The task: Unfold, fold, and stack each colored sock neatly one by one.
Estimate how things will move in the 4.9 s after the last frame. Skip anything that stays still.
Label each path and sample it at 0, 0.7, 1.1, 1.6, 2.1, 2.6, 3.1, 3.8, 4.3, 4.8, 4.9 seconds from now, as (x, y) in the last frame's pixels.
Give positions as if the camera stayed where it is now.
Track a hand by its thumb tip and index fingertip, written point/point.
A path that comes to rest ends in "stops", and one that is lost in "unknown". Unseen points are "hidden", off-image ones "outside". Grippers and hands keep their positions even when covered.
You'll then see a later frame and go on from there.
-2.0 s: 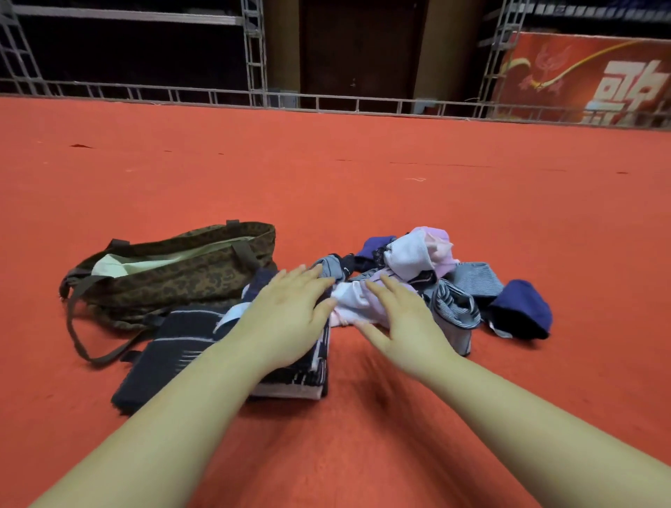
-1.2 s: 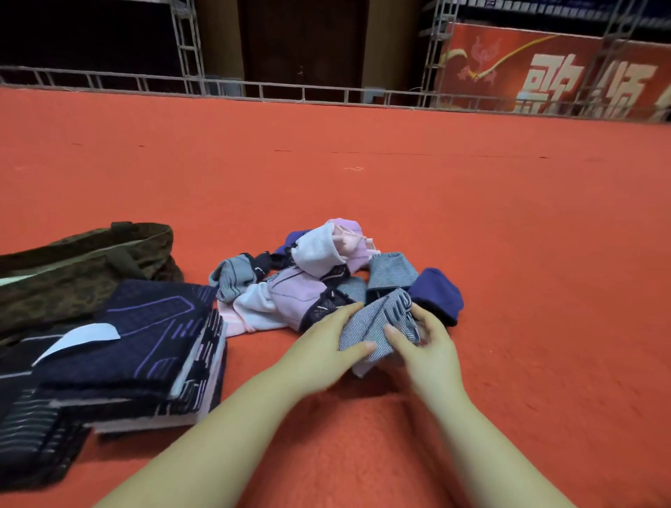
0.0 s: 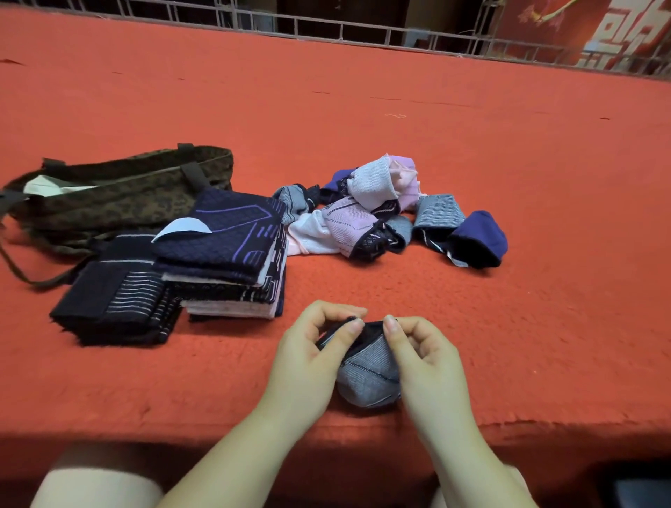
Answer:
black sock with white lines and grey lining: (367, 367) (397, 336) (405, 311) (386, 327) (386, 365) (382, 361) (377, 362) (343, 369) (334, 389) stops
left hand: (358, 326)/(361, 322) (352, 298)/(343, 305) (329, 282)/(336, 289) (303, 286)/(312, 292) (392, 389)/(390, 364) (363, 342)/(361, 352) (343, 331)/(345, 350) (306, 330)/(310, 341) (376, 348)/(385, 317) (374, 338)/(373, 347) (371, 338)/(374, 346)
right hand: (383, 320)/(375, 333) (422, 288)/(419, 304) (438, 271)/(435, 279) (480, 279)/(475, 290) (421, 333)/(432, 317) (422, 349)/(417, 346) (466, 329)/(453, 333) (418, 368)/(432, 372) (391, 365)/(399, 359) (424, 351)/(436, 340) (424, 350)/(432, 332)

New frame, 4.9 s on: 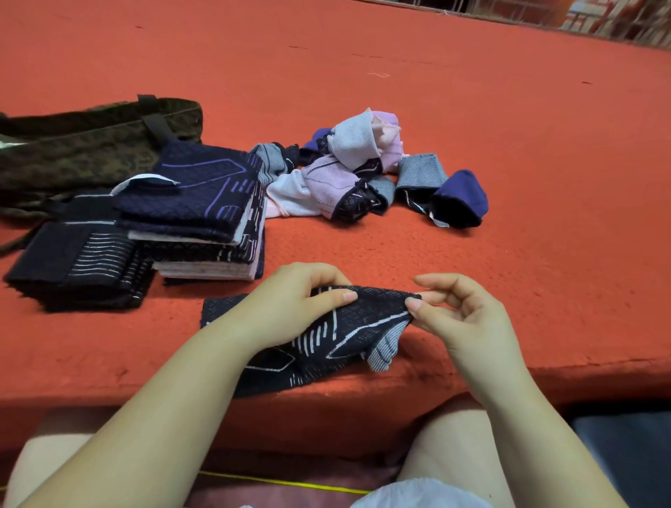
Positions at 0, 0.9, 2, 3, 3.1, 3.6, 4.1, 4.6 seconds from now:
black sock with white lines and grey lining: (318, 337) (329, 327) (347, 324) (355, 337) (355, 338) (351, 337) (365, 345) (396, 351)
left hand: (354, 293)/(357, 300) (324, 359)/(330, 348) (280, 323)/(287, 317) (301, 379)/(305, 318) (295, 396)/(306, 331) (283, 356)/(283, 344) (342, 313)/(338, 312) (385, 326)/(378, 300)
right hand: (407, 303)/(415, 285) (387, 329)/(380, 318) (453, 289)/(456, 289) (376, 349)/(401, 300) (377, 346)/(400, 299) (291, 370)/(289, 359) (372, 351)/(393, 309) (428, 345)/(453, 299)

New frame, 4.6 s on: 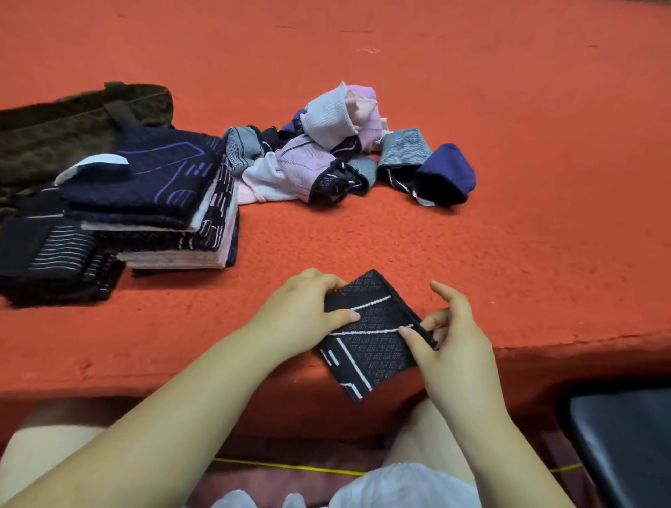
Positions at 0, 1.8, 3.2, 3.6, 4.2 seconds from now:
black sock with white lines and grey lining: (370, 335) (128, 158) (142, 168) stops
black patterned sock with lilac lining: (312, 171) (312, 171) (312, 171) (322, 163) (324, 181)
left hand: (358, 309)/(353, 283) (73, 151)/(45, 132) (313, 199)/(310, 177) (322, 174)/(314, 171) (320, 187)/(320, 201)
right hand: (402, 328)/(428, 279) (163, 123)/(191, 94) unknown

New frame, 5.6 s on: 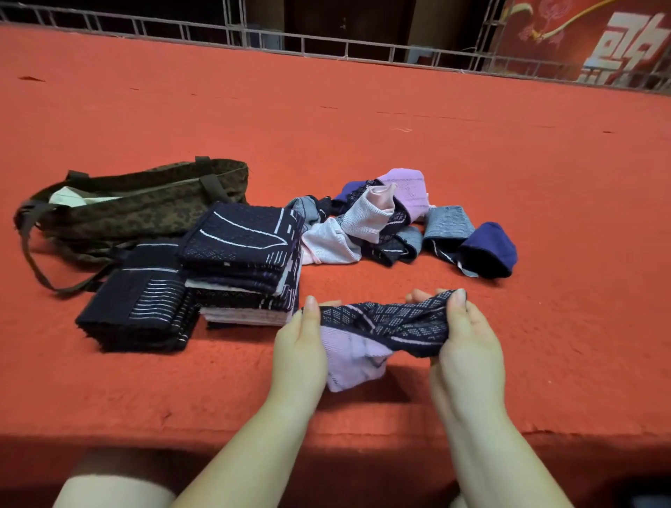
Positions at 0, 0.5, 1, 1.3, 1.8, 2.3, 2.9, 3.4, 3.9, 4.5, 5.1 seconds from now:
black patterned sock with lilac lining: (375, 335) (388, 332) (389, 338) (401, 377) (389, 372) (373, 378) (389, 386) (367, 399) (372, 385) (395, 384) (405, 398)
left hand: (309, 296)/(336, 318) (289, 295)/(333, 298) (276, 289)/(319, 301) (333, 312)/(329, 305) (377, 384)/(369, 368) (361, 346)/(360, 334) (315, 346)/(310, 345) (283, 315)/(308, 340) (379, 356)/(367, 337) (340, 347)/(320, 354) (302, 353)/(298, 346)
right hand: (455, 288)/(434, 291) (504, 313)/(486, 313) (499, 302)/(476, 326) (460, 326)/(459, 339) (394, 379)/(392, 357) (396, 366)/(391, 359) (451, 336)/(453, 344) (441, 367)/(441, 347) (448, 325)/(444, 317) (515, 307)/(502, 298) (486, 331)/(482, 322)

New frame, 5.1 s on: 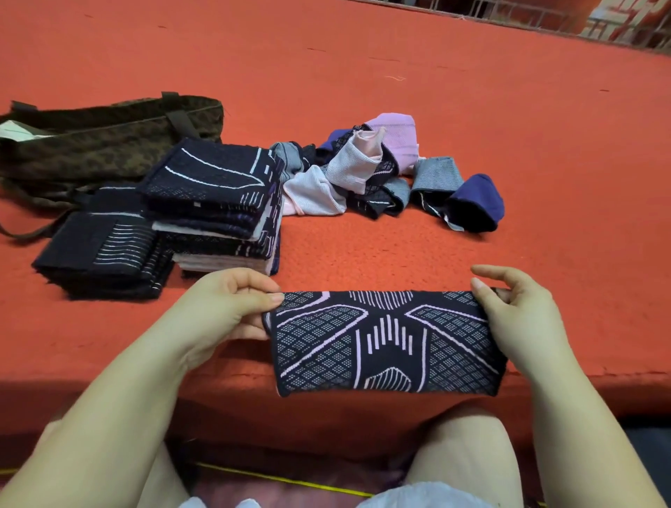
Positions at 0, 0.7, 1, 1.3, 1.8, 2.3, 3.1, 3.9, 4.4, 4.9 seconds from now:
black patterned sock with lilac lining: (385, 340) (372, 332) (373, 323) (357, 313) (386, 335) (367, 337) (381, 335) (363, 343) (385, 354) (379, 360)
left hand: (282, 299)/(277, 292) (321, 370)/(332, 333) (315, 318)/(319, 306) (283, 278)/(281, 277) (276, 287)/(280, 282) (316, 293)/(318, 274) (282, 386)/(287, 359) (348, 309)/(339, 307) (386, 318)/(373, 305) (406, 336)/(403, 324)
right hand: (468, 279)/(465, 271) (361, 368)/(360, 313) (367, 362)/(367, 327) (434, 314)/(437, 321) (469, 285)/(463, 296) (400, 302)/(407, 268) (298, 388)/(302, 328) (370, 330)/(380, 309) (423, 335)/(444, 300) (416, 331)/(429, 300)

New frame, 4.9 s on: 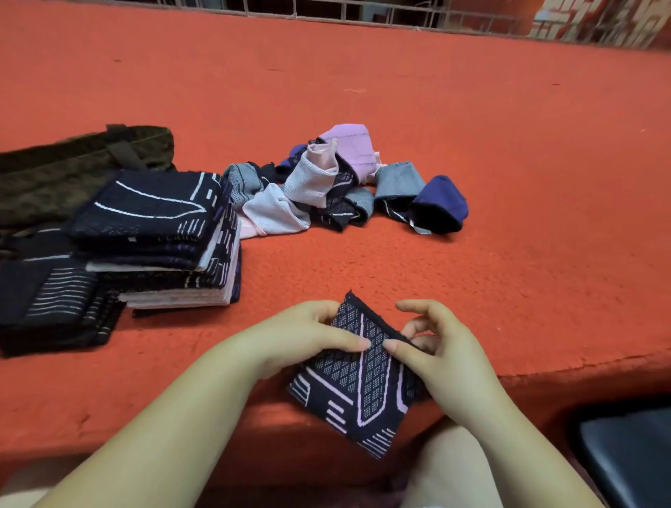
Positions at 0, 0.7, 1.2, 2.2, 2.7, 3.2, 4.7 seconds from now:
black patterned sock with lilac lining: (359, 375) (236, 205) (182, 205) (182, 222) (158, 208) stops
dark sock with indigo lining: (437, 205) (437, 205) (437, 205) (437, 205) (437, 205) (437, 205) (316, 346)
left hand: (370, 351)/(369, 338) (159, 155)/(149, 132) (94, 185)/(64, 174) (152, 202)/(147, 164) (338, 243)/(345, 219) (427, 230)/(405, 207) (288, 307)/(310, 294)
right hand: (384, 343)/(392, 309) (235, 182)/(247, 168) (159, 160)/(189, 127) (160, 208)/(183, 168) unknown

